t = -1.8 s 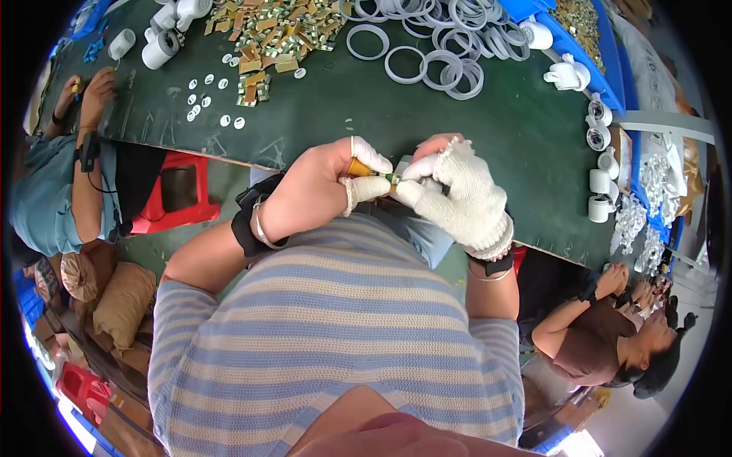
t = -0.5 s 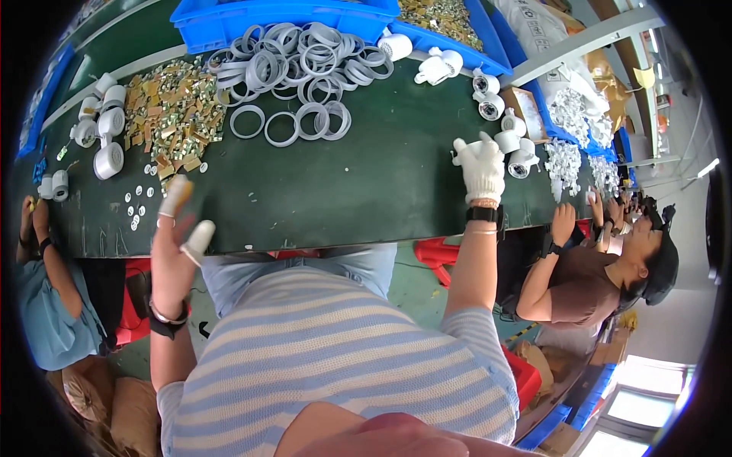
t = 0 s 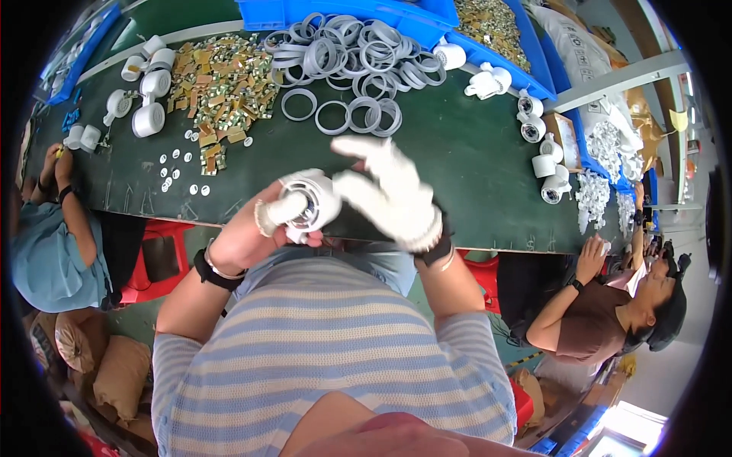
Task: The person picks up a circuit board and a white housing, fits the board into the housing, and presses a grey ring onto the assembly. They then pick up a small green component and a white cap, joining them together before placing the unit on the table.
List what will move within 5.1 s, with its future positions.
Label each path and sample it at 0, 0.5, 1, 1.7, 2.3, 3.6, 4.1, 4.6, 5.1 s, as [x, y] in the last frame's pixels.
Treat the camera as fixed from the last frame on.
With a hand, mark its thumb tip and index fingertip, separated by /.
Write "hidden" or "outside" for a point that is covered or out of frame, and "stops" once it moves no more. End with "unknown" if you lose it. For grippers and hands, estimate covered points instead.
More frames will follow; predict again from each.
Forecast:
white cylindrical housing: [309, 201] [298, 204] [308, 219] [323, 191] [342, 213] [355, 224] [349, 214] stops
grey plastic ring: hidden [362, 164] [336, 192] [323, 210] [336, 221] hidden hidden hidden hidden
left hand: [293, 193]/[317, 179] [304, 226]/[295, 166] [306, 232]/[324, 185] [320, 243]/[303, 157] [339, 255]/[343, 193] [320, 213]/[325, 195] [321, 224]/[324, 208] stops
right hand: [338, 189]/[340, 144] [374, 190]/[374, 183] [350, 223]/[344, 203] [349, 220]/[342, 200] [321, 219]/[325, 185] [349, 215]/[349, 207] [349, 212]/[349, 206] [349, 220]/[348, 210] [346, 224]/[347, 215]

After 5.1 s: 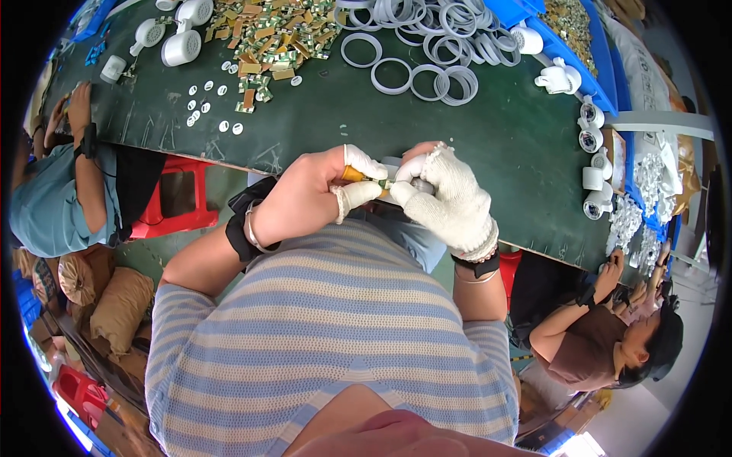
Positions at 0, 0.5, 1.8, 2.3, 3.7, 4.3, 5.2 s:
white cylindrical housing: [397, 181] [389, 175] [173, 84] stops
white cylindrical housing: [554, 78] [554, 78] [305, 114] [319, 121] [357, 182] [361, 175] [359, 150]
grey plastic ring: [361, 49] [361, 49] [361, 46] [381, 130] [400, 151] [400, 151] [431, 136]
left hand: [374, 190]/[380, 176] [370, 192]/[376, 180] [303, 114]/[308, 89] [311, 120]/[316, 89] [360, 204]/[378, 162] [354, 190]/[383, 152] [379, 167]/[377, 96]
right hand: [399, 194]/[403, 184] [389, 192]/[396, 186] [347, 93]/[357, 59] [403, 168]/[396, 156] [583, 406]/[570, 415] [437, 233]/[434, 216] [427, 174]/[438, 157]

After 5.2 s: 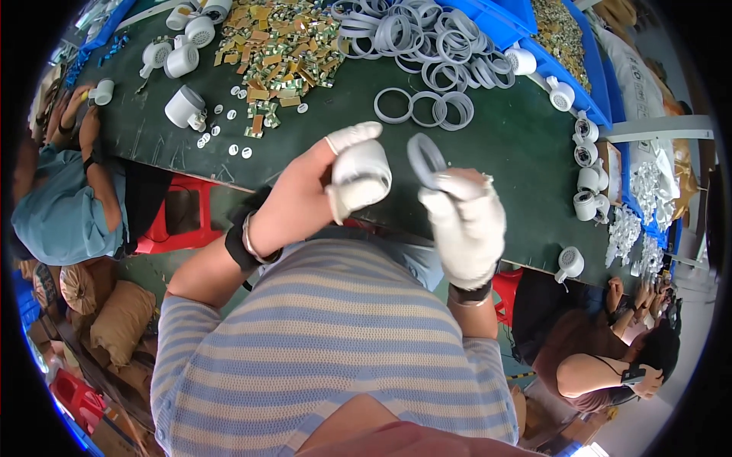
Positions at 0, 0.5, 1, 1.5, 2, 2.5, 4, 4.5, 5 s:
white cylindrical housing: [361, 174] [374, 164] [372, 165] [388, 201] [456, 164] [458, 159] [464, 156] [414, 192] [403, 214]
grey plastic ring: [428, 161] [381, 192] [380, 190] [380, 218] [459, 161] [464, 153] [471, 152] [406, 190] hidden
small green circuit board: hidden hidden hidden hidden hidden hidden [364, 160] [372, 175] [382, 195]
left hand: [379, 192]/[377, 124] [374, 227]/[360, 123] [373, 225]/[359, 126] [385, 255]/[401, 188] [263, 134]/[255, 125] [268, 141]/[269, 129] [349, 163]/[356, 148] [362, 177]/[367, 160] [371, 204]/[377, 185]
right hand: [424, 197]/[434, 181] [404, 208]/[409, 184] [398, 210]/[404, 186] [361, 221]/[380, 177] [459, 131]/[472, 128] [437, 188]/[443, 177] [431, 185]/[440, 178] [433, 187]/[434, 178] [402, 207]/[406, 200]

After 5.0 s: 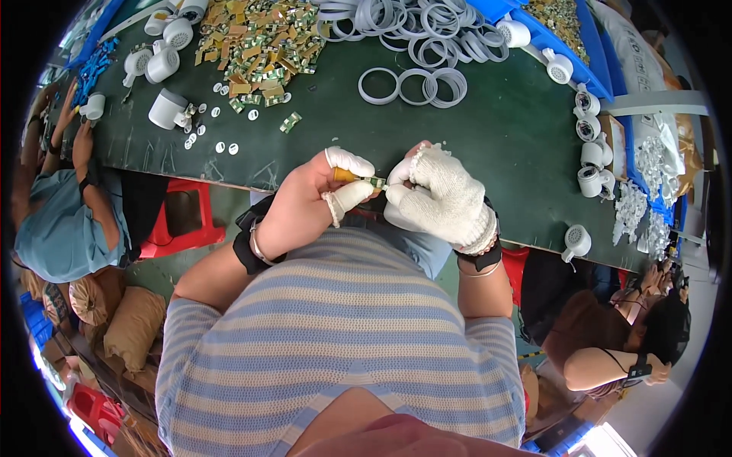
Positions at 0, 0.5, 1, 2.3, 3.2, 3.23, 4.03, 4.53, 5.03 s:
white cylindrical housing: [398, 200] [398, 204] [398, 187] [149, 68] stops
white cylindrical housing: [590, 182] [590, 182] [590, 182] hidden [347, 136] [352, 139] [283, 161] [361, 197] [358, 199]
white cylindrical housing: [578, 240] [578, 240] [578, 240] [578, 240] [584, 204] [581, 182] [516, 64] stops
grey plastic ring: hidden hidden hidden hidden hidden hidden hidden [409, 168] [380, 179]
left hand: [363, 192]/[368, 172] [371, 202]/[376, 186] [365, 199]/[367, 183] [119, 81]/[121, 72] [345, 169]/[359, 112] [346, 172]/[363, 114] [273, 169]/[283, 129] [354, 221]/[378, 171] [348, 218]/[369, 186]
right hand: [396, 193]/[399, 186] [396, 200]/[402, 191] [389, 199]/[391, 191] [579, 133]/[586, 136] [582, 200]/[600, 205] [582, 192]/[600, 195] [359, 113]/[356, 82] [441, 179]/[430, 134] [399, 209]/[394, 172]

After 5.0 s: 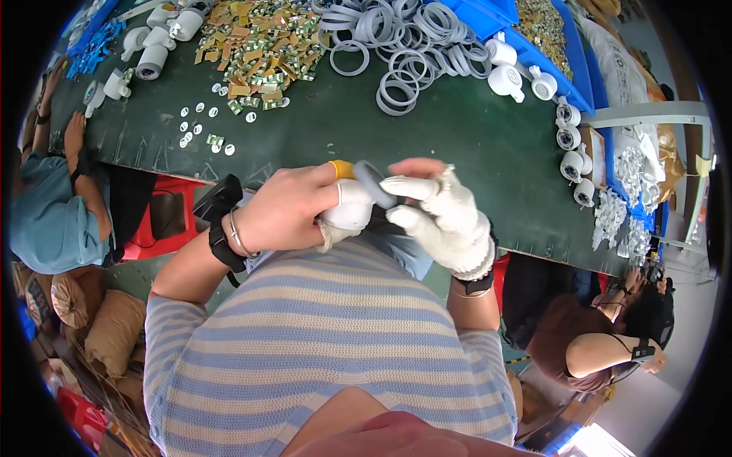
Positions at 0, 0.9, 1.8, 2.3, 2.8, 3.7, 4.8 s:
white cylindrical housing: [349, 205] [354, 208] [360, 161] [359, 174] [376, 201] [431, 148] [383, 204]
grey plastic ring: [375, 184] [408, 177] [370, 191] [361, 182] [361, 213] [441, 139] hidden
small green circuit board: [215, 141] [215, 141] [215, 141] [215, 141] [215, 141] [336, 155] [366, 207]
left hand: [341, 221]/[363, 191] [353, 227]/[372, 186] [344, 210]/[354, 130] [358, 220]/[352, 131] [363, 247]/[381, 177] [320, 149]/[330, 132] [356, 218]/[363, 200]
right hand: [392, 212]/[390, 177] [390, 220]/[395, 192] [395, 214]/[396, 190] [387, 202]/[398, 168] [366, 196]/[373, 163] [415, 173]/[419, 166] [381, 213]/[386, 209]

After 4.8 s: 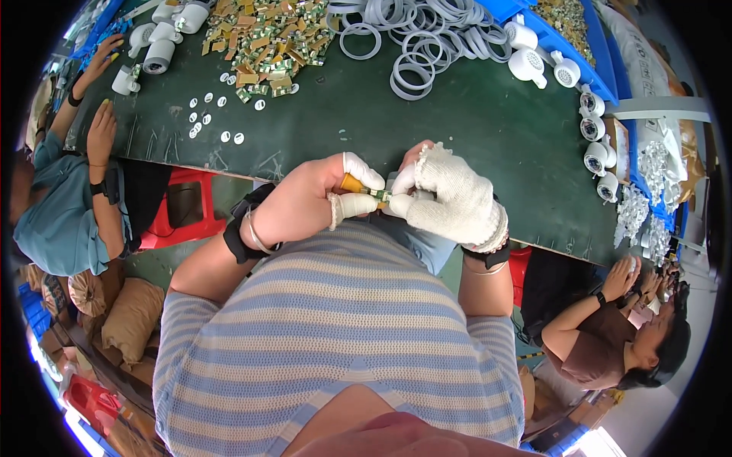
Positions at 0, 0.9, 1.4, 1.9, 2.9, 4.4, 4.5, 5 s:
white cylindrical housing: [399, 192] [392, 188] [398, 180] [137, 91] stops
white cylindrical housing: [526, 65] [526, 65] [526, 65] [541, 65] [323, 133] [352, 127] [355, 129] [361, 143]
grey plastic ring: [360, 41] [360, 41] [360, 41] [360, 41] [360, 41] [376, 173] [374, 168] [374, 174]
left hand: [369, 207]/[377, 188] [365, 197]/[370, 182] [353, 190]/[356, 173] [200, 98]/[170, 62] [286, 123]/[333, 105] [329, 148]/[351, 103] [324, 153]/[353, 105] [368, 215]/[360, 111]
right hand: [395, 202]/[400, 198] [386, 203]/[392, 186] [378, 199]/[383, 178] [520, 74]/[538, 64] [391, 93]/[386, 92] [411, 186]/[400, 164] [405, 188]/[392, 161] [404, 188]/[395, 162]

